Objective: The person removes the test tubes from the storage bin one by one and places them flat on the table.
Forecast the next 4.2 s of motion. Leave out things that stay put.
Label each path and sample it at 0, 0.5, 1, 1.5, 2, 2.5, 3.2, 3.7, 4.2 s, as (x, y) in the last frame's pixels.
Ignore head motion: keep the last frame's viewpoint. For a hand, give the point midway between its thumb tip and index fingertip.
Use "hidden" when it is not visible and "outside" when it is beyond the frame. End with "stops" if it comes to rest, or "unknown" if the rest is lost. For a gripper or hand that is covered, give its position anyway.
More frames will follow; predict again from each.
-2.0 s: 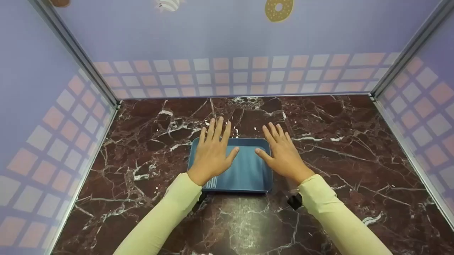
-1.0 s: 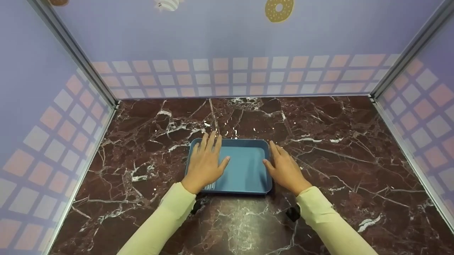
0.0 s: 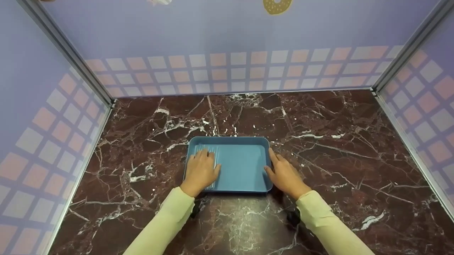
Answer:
clear test tube: (215, 165) (215, 166) (217, 165) (211, 163) (204, 162) (196, 160) (186, 162) (183, 164) (180, 163)
left hand: (215, 158) (214, 160) (212, 165) (207, 163) (200, 161) (192, 159) (183, 160) (180, 160) (177, 160)

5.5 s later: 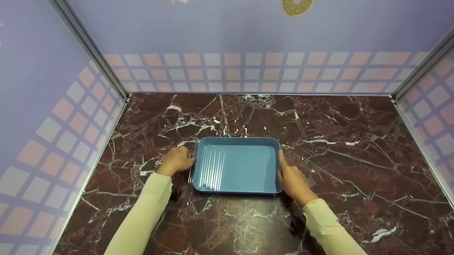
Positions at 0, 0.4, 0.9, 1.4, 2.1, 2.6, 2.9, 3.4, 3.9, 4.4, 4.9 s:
left hand: (188, 157) (188, 157) (187, 155) (192, 154) (205, 155) (215, 160) (216, 162) (218, 165) (220, 166) (219, 165) (218, 161)

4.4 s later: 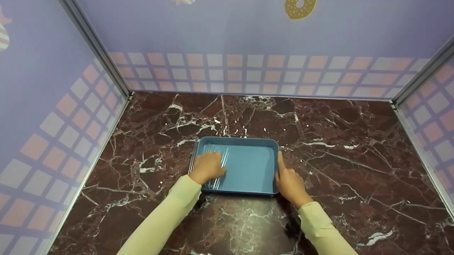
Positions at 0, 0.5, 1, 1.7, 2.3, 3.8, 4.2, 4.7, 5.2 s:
clear test tube: (223, 166) (220, 164) (217, 161) (209, 161) (197, 160) (187, 160) stops
left hand: (218, 164) (217, 160) (212, 157) (205, 157) (195, 156) (184, 156) (184, 156) (185, 155) (190, 154)

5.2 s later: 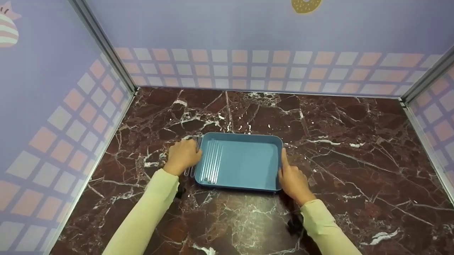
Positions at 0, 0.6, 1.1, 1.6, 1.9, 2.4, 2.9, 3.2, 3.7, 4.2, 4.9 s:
clear test tube: hidden hidden (208, 161) (211, 161) (212, 161) (210, 160) (203, 157) (199, 156) (190, 156) (187, 155) (187, 155)
left hand: (193, 149) (204, 150) (206, 153) (210, 155) (211, 157) (208, 154) (200, 151) (196, 150) (188, 150) (183, 151) (182, 151)

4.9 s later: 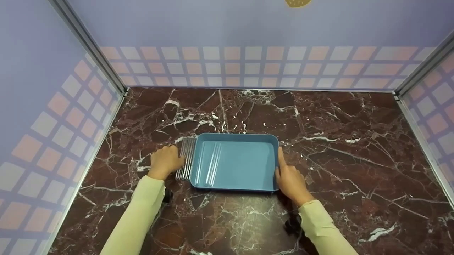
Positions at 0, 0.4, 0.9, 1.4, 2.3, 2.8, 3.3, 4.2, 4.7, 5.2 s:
clear test tube: (199, 162) (199, 162) (199, 162) (199, 162) (199, 162) (203, 163) (204, 163) (200, 162) (195, 160) (190, 159)
left hand: (176, 154) (175, 153) (178, 156) (188, 156) (207, 162) (211, 165) (212, 165) (201, 162) (194, 159) (188, 158)

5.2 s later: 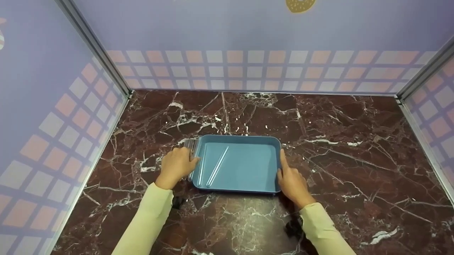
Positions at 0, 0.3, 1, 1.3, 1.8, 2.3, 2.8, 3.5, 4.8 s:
clear test tube: (193, 160) (189, 159) (181, 159) stops
left hand: (191, 159) (187, 158) (177, 159) (175, 159) (174, 158) (174, 158) (174, 157) (184, 157) (211, 157)

